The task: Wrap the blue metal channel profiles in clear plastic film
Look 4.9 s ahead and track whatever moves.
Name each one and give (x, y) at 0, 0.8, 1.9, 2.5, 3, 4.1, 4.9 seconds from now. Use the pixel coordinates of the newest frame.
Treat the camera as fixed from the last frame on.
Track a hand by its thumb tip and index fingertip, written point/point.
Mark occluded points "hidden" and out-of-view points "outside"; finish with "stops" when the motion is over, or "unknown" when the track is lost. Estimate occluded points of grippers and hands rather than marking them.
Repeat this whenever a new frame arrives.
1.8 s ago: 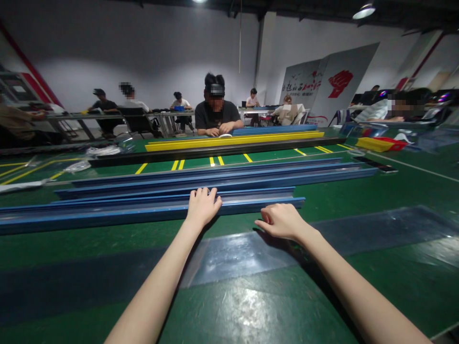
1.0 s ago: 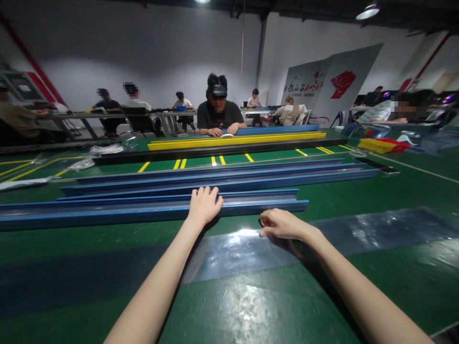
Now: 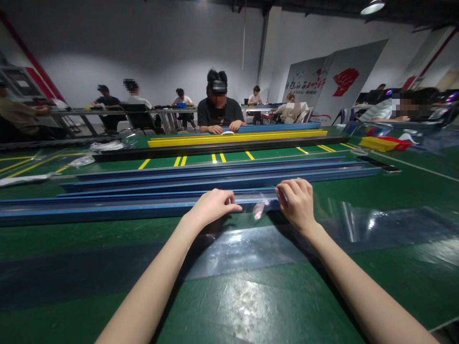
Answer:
clear plastic film sheet: (240, 211) (237, 205) (238, 200) stops
left hand: (241, 208)/(233, 208) (231, 200)/(234, 191) (241, 212)/(239, 193) (241, 208)/(236, 193) (238, 201)/(238, 194) (241, 202)/(240, 195) (234, 196)/(227, 195)
right hand: (279, 191)/(275, 191) (261, 205)/(257, 190) (278, 195)/(275, 186) (272, 197)/(269, 190) (256, 209)/(254, 194) (257, 207)/(256, 195) (266, 199)/(266, 195)

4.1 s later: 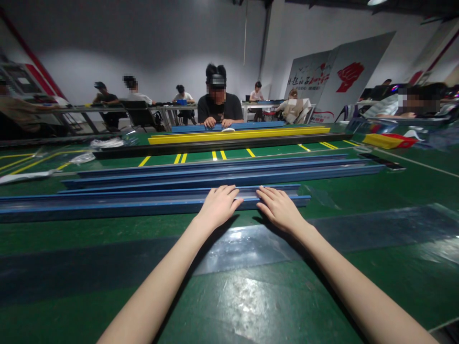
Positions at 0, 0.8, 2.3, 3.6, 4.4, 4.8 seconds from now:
left hand: (242, 199)/(240, 192) (235, 193)/(227, 193) (242, 199)/(235, 199) (240, 197)/(231, 199) (247, 207)/(248, 200) (249, 206)/(250, 199)
right hand: (258, 204)/(256, 192) (266, 197)/(266, 192) (265, 197)/(264, 191) (269, 194)/(270, 198) unknown

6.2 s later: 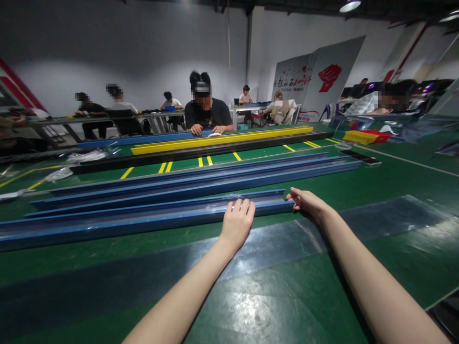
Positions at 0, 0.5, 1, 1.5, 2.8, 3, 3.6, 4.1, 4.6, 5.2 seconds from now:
right hand: (288, 190)/(287, 198) (287, 187)/(288, 193) (285, 187)/(287, 194) (285, 193)/(288, 196) (283, 194)/(287, 199) stops

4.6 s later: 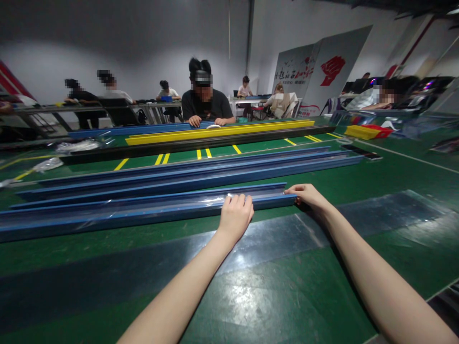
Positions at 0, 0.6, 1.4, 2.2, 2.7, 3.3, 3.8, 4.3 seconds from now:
right hand: (283, 191)/(287, 196) (282, 191)/(286, 195) (282, 191)/(285, 195) (284, 191)/(286, 194) (284, 193)/(285, 195) (281, 191)/(284, 194) (287, 182)/(288, 191) (264, 203)/(269, 201)

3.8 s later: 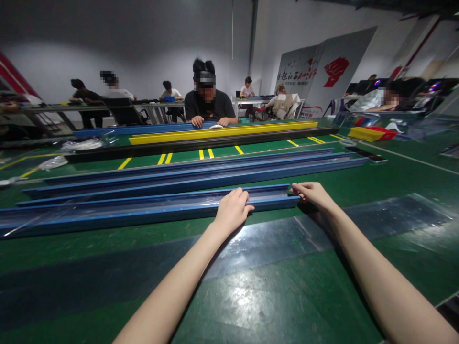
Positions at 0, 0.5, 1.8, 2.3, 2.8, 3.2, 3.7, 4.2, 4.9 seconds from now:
clear plastic film sheet: (224, 199) (225, 199) (233, 198) stops
left hand: (252, 207)/(247, 203) (252, 208)/(247, 203) (241, 210)/(232, 205) stops
right hand: (290, 183)/(291, 192) (267, 204)/(271, 203) (277, 202)/(284, 201) (263, 206)/(266, 202) (263, 206)/(264, 199) (263, 206)/(263, 196) (263, 206)/(263, 196) (262, 204)/(265, 203) (261, 204)/(262, 203)

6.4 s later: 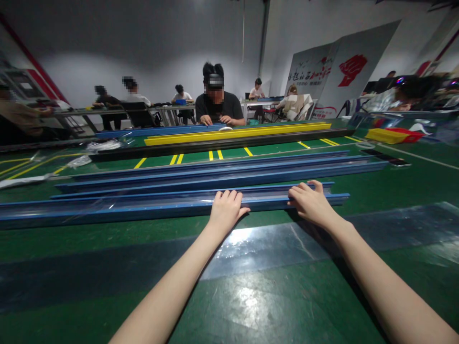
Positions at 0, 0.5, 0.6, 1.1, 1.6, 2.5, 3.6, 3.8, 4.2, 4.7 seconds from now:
right hand: (293, 199)/(292, 203) (288, 201)/(289, 203) (278, 202)/(280, 202) (270, 203)/(272, 202) (269, 203)/(268, 199) (271, 203)/(267, 197) (271, 203)/(267, 196) (270, 203)/(267, 196) (266, 204)/(263, 200) (264, 203)/(266, 205)

